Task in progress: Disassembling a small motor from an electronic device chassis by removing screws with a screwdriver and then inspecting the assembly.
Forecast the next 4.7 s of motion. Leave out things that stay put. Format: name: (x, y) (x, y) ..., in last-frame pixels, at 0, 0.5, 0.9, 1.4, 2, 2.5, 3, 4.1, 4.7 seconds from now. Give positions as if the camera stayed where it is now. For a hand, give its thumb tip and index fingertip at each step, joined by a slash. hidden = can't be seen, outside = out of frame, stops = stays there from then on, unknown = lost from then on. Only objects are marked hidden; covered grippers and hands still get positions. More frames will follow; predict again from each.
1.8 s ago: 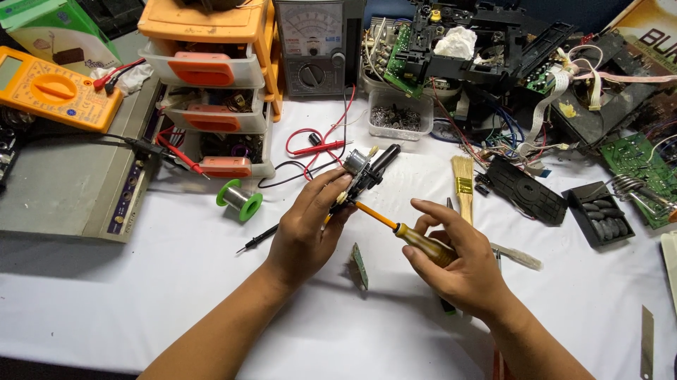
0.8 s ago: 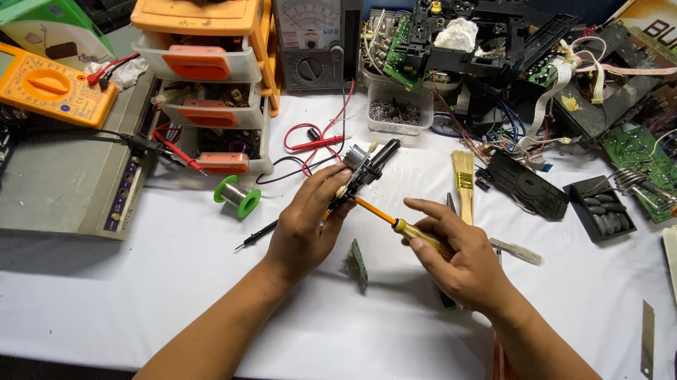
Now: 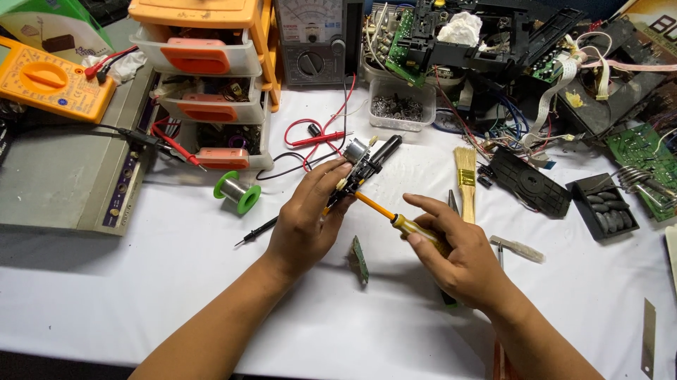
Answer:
yellow-handled screwdriver: (405, 225) (407, 224) (408, 224) (411, 222) (428, 219) (431, 223) (444, 217) (416, 224) (412, 224)
grey metal disc drive chassis: (353, 175) (354, 175) (353, 176) (351, 175) (330, 152) (356, 174) (361, 175) stops
left hand: (351, 197)/(351, 165) (352, 197)/(352, 165) (353, 197)/(353, 165) (351, 196)/(350, 164) (330, 182)/(319, 171) (364, 212)/(368, 194) (361, 210)/(367, 204) (358, 204)/(351, 161) (357, 203)/(355, 164)
right hand: (415, 236)/(405, 196) (414, 234)/(409, 201) (415, 233)/(409, 201) (411, 232)/(408, 203) (439, 227)/(429, 208) (445, 232)/(433, 214) (460, 230)/(446, 210) (424, 235)/(416, 214) (422, 229)/(408, 212)

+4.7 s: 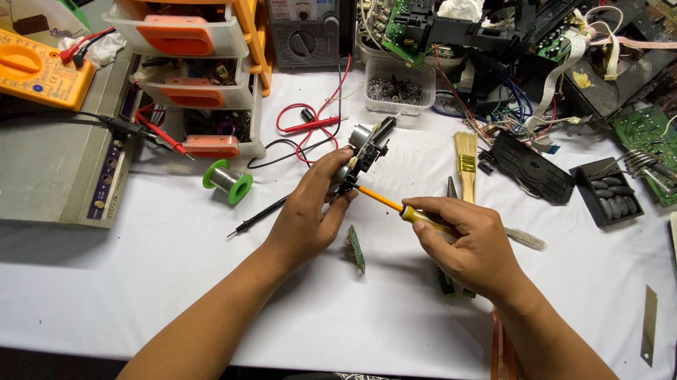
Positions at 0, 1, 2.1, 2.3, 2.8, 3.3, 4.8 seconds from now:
right hand: (420, 220)/(405, 202) (415, 229)/(404, 207) (407, 226)/(405, 204) (408, 220)/(406, 200) (408, 229)/(408, 187) (420, 224)/(410, 196) (416, 228)/(403, 197)

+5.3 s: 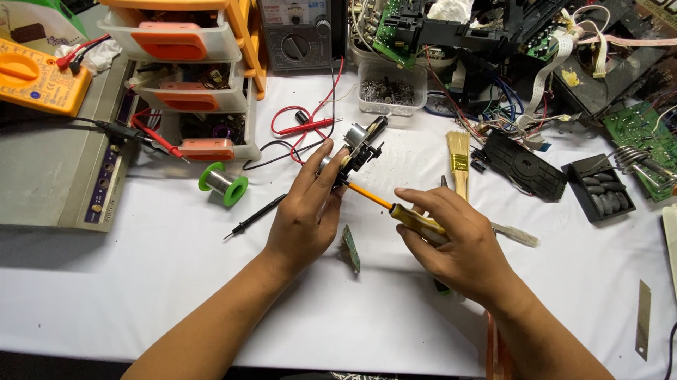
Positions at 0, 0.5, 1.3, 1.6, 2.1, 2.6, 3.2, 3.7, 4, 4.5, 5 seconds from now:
yellow-handled screwdriver: (399, 212) (397, 212) (395, 215) (396, 214) (397, 213) (395, 215) (395, 213) (398, 213) (403, 215) (436, 215) (445, 213)
grey metal disc drive chassis: (352, 157) (351, 156) (351, 157) (353, 158) (354, 158) (353, 158) (352, 157) (352, 157) (346, 155) (335, 152) (341, 160)
left hand: (339, 189)/(346, 152) (337, 188)/(344, 150) (336, 190)/(345, 153) (336, 189)/(345, 154) (337, 191)/(346, 155) (336, 190)/(345, 154) (333, 189)/(342, 153) (336, 189)/(342, 154) (334, 187)/(340, 152) (326, 176)/(317, 137) (334, 185)/(327, 148)
right hand: (403, 226)/(396, 190) (411, 223)/(403, 182) (406, 229)/(399, 188) (409, 227)/(398, 187) (402, 232)/(399, 185) (401, 229)/(396, 183) (398, 228)/(393, 188) (401, 226)/(396, 189) (407, 227)/(398, 193) (443, 222)/(431, 209) (449, 225)/(439, 207)

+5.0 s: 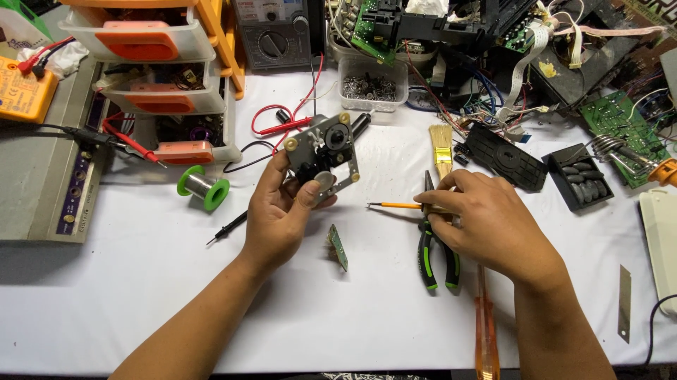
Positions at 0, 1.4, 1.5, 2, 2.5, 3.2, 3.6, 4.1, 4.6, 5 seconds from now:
grey metal disc drive chassis: (322, 158) (374, 204) (375, 206) (390, 206) (414, 224) (414, 222) (416, 221) (450, 223) (444, 225) (436, 218)
small round silver motor: hidden (345, 201) (345, 201) (344, 202) (339, 198) (338, 197) (337, 195) (325, 176) (343, 197) (342, 202)
left hand: (316, 185)/(306, 147) (345, 213)/(355, 182) (345, 213)/(353, 183) (336, 210)/(350, 186) (337, 211)/(339, 181) (335, 209)/(341, 182) (334, 207)/(340, 181) (321, 190)/(322, 156) (338, 212)/(340, 188) (337, 213)/(340, 191)
right hand: (433, 220)/(423, 202) (387, 216)/(393, 175) (390, 215)/(396, 175) (391, 213)/(397, 171) (387, 238)/(393, 199) (385, 235)/(391, 204) (382, 230)/(387, 203) (426, 248)/(387, 207) (422, 254)/(387, 206) (407, 235)/(386, 197)

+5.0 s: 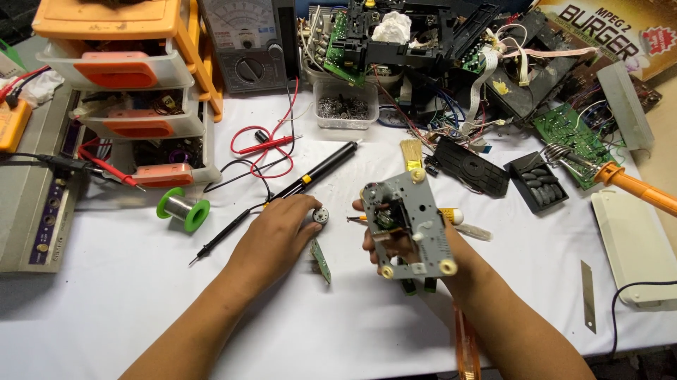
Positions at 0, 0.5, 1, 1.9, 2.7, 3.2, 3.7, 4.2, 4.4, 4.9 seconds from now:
grey metal disc drive chassis: (407, 225) (366, 213) (345, 205) (337, 207) (333, 207) (333, 208) (336, 206) (337, 205) (340, 205) (355, 214)
left hand: (316, 226)/(318, 205) (353, 276)/(344, 213) (335, 238)/(317, 195) (322, 237)/(303, 183) (315, 236)/(299, 181) (318, 235)/(298, 180) (317, 233)/(299, 183) (310, 238)/(300, 187) (312, 238)/(299, 190) (324, 242)/(312, 207)
right hand: (382, 242)/(361, 209) (369, 221)/(367, 184) (370, 223)/(376, 178) (367, 228)/(372, 185) (363, 235)/(370, 187) (363, 238)/(370, 190) (364, 234)/(369, 184) (368, 231)/(374, 182) (369, 235)/(380, 185) (379, 231)/(398, 193)

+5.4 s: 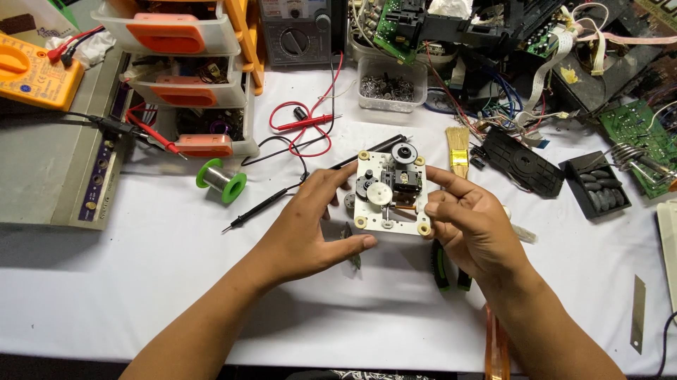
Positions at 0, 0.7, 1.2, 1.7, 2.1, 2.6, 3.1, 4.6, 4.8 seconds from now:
grey metal disc drive chassis: (390, 193) (379, 204) (363, 217) (383, 239) (386, 243) stops
left hand: (372, 243)/(356, 159) (372, 241)/(351, 160) (351, 224)/(342, 178) (379, 255)/(362, 196) (383, 260)/(368, 201) (383, 261)/(370, 202) (384, 264)/(371, 202) (383, 271)/(373, 204) (384, 271)/(373, 204)
right hand: (430, 207)/(424, 171) (413, 217)/(397, 189) (404, 275)/(418, 190) (386, 294)/(385, 212) (387, 297)/(387, 230) (387, 299)/(389, 232) (386, 300)/(388, 220) (386, 303)/(390, 220) (382, 301)/(390, 228)

